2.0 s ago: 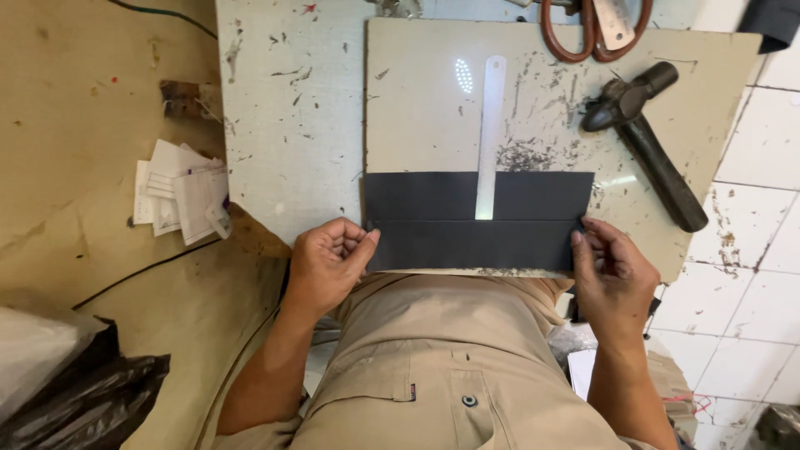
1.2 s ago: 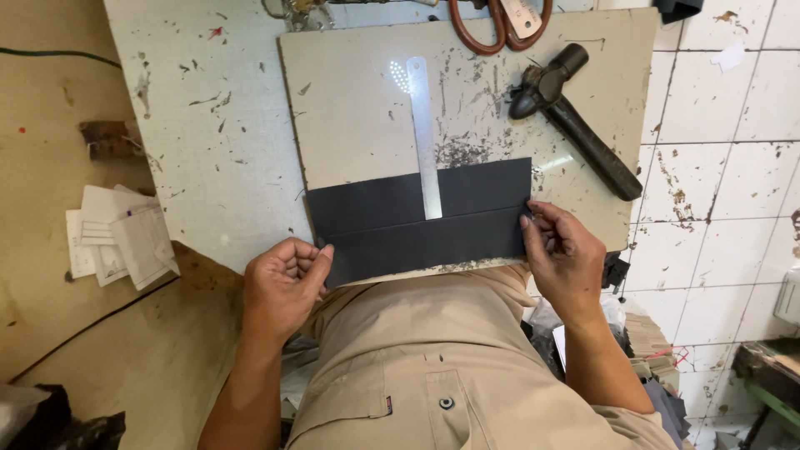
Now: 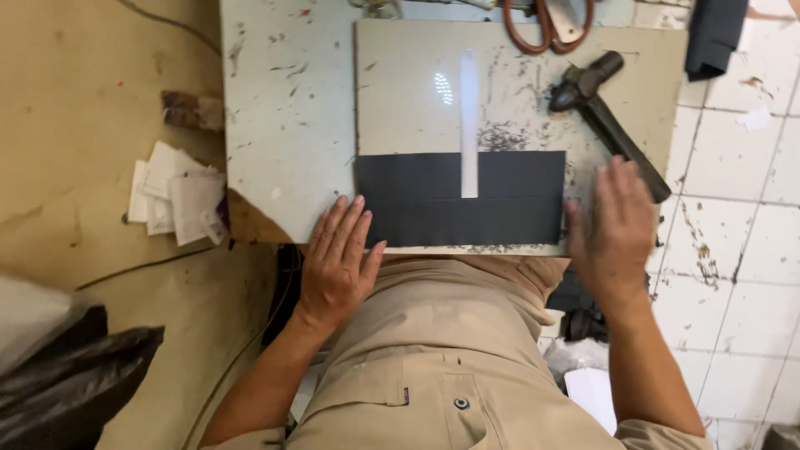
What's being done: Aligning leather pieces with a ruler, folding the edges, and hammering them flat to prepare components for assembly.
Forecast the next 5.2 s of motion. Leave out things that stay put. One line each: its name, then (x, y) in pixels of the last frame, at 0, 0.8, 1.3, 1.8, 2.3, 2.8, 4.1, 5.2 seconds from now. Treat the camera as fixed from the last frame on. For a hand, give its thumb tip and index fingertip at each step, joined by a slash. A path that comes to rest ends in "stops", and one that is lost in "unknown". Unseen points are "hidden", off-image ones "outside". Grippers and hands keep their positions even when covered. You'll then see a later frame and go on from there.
ball-peen hammer: (605, 122) (403, 221) (424, 220) (446, 220) (470, 220) (510, 225) (597, 227) (543, 223)
left hand: (386, 243)/(375, 214) (375, 249)/(374, 231) (374, 246)/(375, 229) (391, 242)/(389, 223) (429, 240)/(428, 219) (463, 238)/(460, 217) (511, 242)/(523, 222) (507, 252)/(517, 238)
right hand: (565, 198)/(591, 165) (396, 222)/(386, 195) (416, 225)/(403, 196) (443, 223)/(433, 195) (476, 224)/(468, 194) (513, 226)/(510, 194) (587, 225)/(593, 198) (544, 227)/(547, 194)

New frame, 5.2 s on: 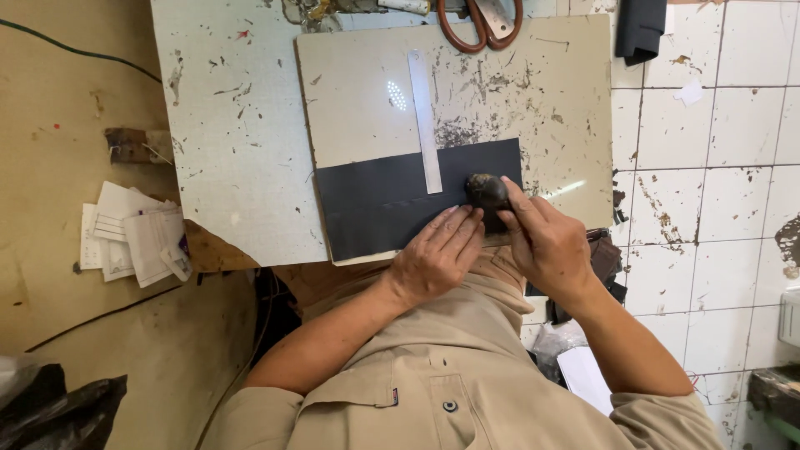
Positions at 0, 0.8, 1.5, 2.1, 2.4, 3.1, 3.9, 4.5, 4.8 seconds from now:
ball-peen hammer: (505, 210) (487, 210) (461, 212) (474, 213) (458, 215) (444, 214) (424, 213) (409, 213) (400, 212)
left hand: (475, 243)/(482, 228) (470, 247)/(480, 232) (450, 250)/(455, 238) (450, 252)/(454, 238) (451, 254)/(453, 243) (452, 259)/(450, 246) (451, 260)/(449, 250) stops
right hand: (506, 214)/(503, 182) (490, 219)/(485, 185) (466, 217)/(456, 185) (474, 221)/(465, 188) (459, 220)/(449, 189) (445, 221)/(435, 191) (424, 220)/(410, 195) (407, 222)/(391, 197) (396, 223)/(381, 196)

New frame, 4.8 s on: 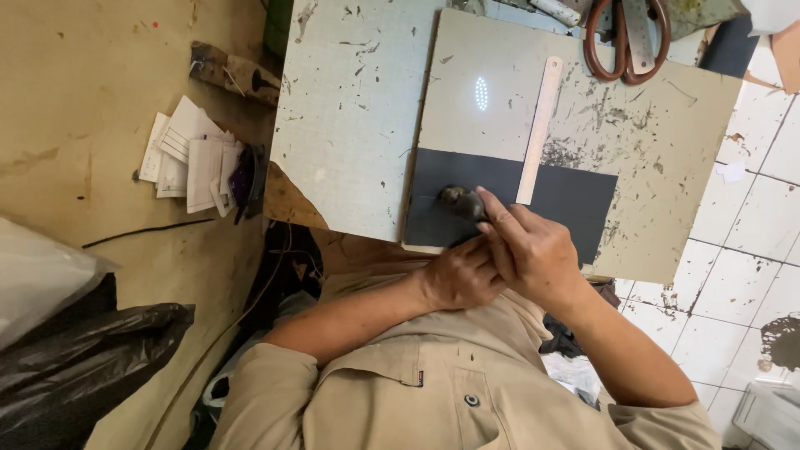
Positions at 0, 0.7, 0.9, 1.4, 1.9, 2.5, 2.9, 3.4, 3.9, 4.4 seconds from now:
black leather panel: (510, 206) (510, 206) (510, 206) (510, 206) (510, 206) (533, 228) (572, 375) outside hidden hidden
ball-peen hammer: (480, 217) (458, 216) (455, 217) (504, 224) (634, 204) (654, 170) (657, 179) stops
small steel ruler: (539, 130) (539, 130) (539, 130) (539, 130) (539, 130) (539, 130) (539, 130) (538, 136) (523, 128) (532, 130)
left hand: (517, 278)/(509, 268) (509, 282)/(513, 268) (509, 278)/(511, 267) (524, 278)/(520, 267) (490, 235)/(489, 197) (468, 237)/(457, 204) outside/(581, 401) (581, 277)/(607, 238) (561, 243)/(575, 211) (511, 202)/(516, 158)
right hand: (488, 230)/(481, 199) (467, 225)/(455, 195) (461, 226)/(451, 198) (515, 237)/(508, 204) (638, 211)/(650, 182) (640, 184)/(671, 154) (619, 332)/(582, 279) outside (744, 230)/(783, 224) (527, 202)/(560, 166)

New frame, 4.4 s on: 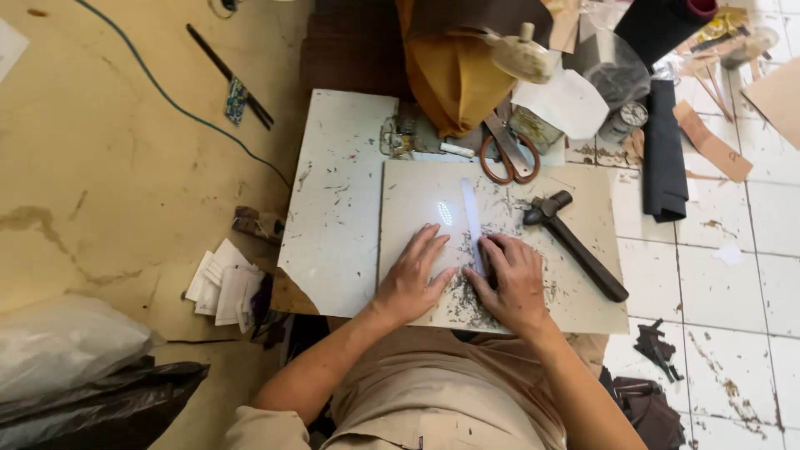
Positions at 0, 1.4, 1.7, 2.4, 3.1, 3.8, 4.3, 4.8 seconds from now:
small steel ruler: (472, 225) (470, 228) (468, 223) (461, 216) (538, 218) (478, 225) (467, 229) (464, 239)
dark brown leather strip: (481, 15) outside (481, 120) (449, 264) (479, 273) (480, 264) stops
left hand: (454, 271)/(449, 238) outside unknown
right hand: (467, 270)/(482, 240) (492, 254)/(500, 236) (490, 252)/(496, 239) (505, 268)/(503, 253) (532, 257)/(532, 245) (483, 254)/(480, 240) (470, 252)/(470, 221) (456, 206)/(460, 181)

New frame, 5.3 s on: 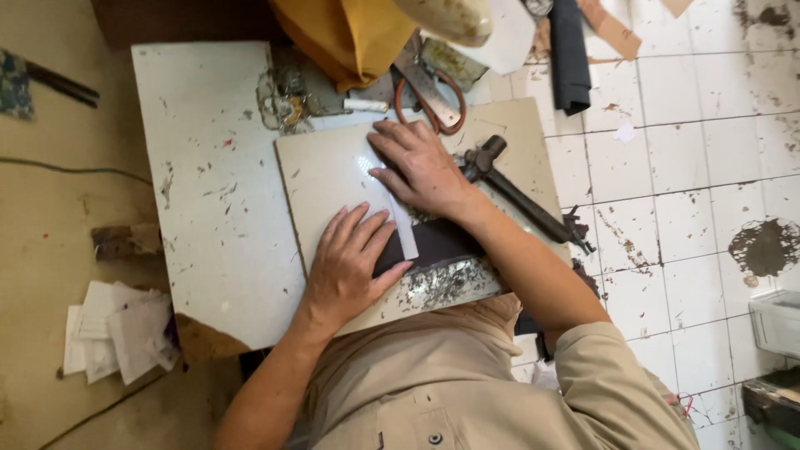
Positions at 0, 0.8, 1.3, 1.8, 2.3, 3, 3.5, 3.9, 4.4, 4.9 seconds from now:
small steel ruler: (395, 206) (396, 204) (396, 201) (396, 202) (396, 204) (427, 212) (427, 212) (408, 205) stops
dark brown leather strip: (419, 244) (406, 244) (406, 244) (406, 244) (406, 244) (448, 253) (444, 255) (413, 255) stops
left hand: (411, 263)/(393, 223) (408, 258)/(390, 220) (409, 255)/(390, 218) (411, 254)/(387, 217) (410, 257)/(387, 216) (406, 256)/(390, 219) (399, 258)/(391, 244) (350, 254)/(344, 249) (414, 267)/(403, 248) (415, 261)/(406, 252)
right hand: (370, 172)/(368, 137) (370, 171)/(368, 145) (377, 169)/(373, 147) (376, 170)/(371, 149) (374, 170)/(371, 150) (442, 139)/(443, 118) (414, 201)/(416, 172) (405, 179)/(398, 139) (394, 177)/(389, 151) (391, 184)/(386, 159)

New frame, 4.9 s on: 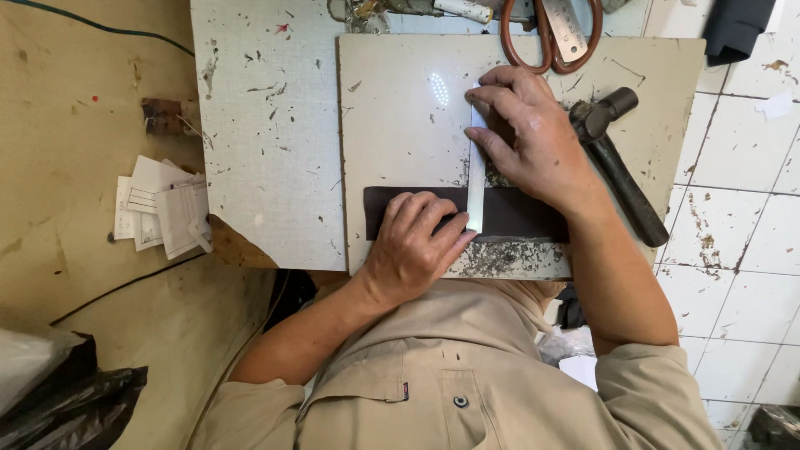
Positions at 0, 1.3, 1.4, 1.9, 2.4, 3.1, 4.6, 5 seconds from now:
dark brown leather strip: hidden hidden hidden outside (271, 6) (425, 292) (471, 261) (467, 263)
left hand: (471, 228)/(464, 216) (391, 92)/(372, 56) outside outside outside (422, 298)/(397, 276) (375, 256)/(366, 267) (372, 257)/(365, 263)
right hand: (470, 128)/(472, 94) (575, 159)/(600, 118) (589, 171)/(612, 128) (599, 161)/(617, 125) (599, 158)/(614, 130) (464, 357)/(440, 344) (572, 253)/(589, 234) (572, 256)/(597, 240)

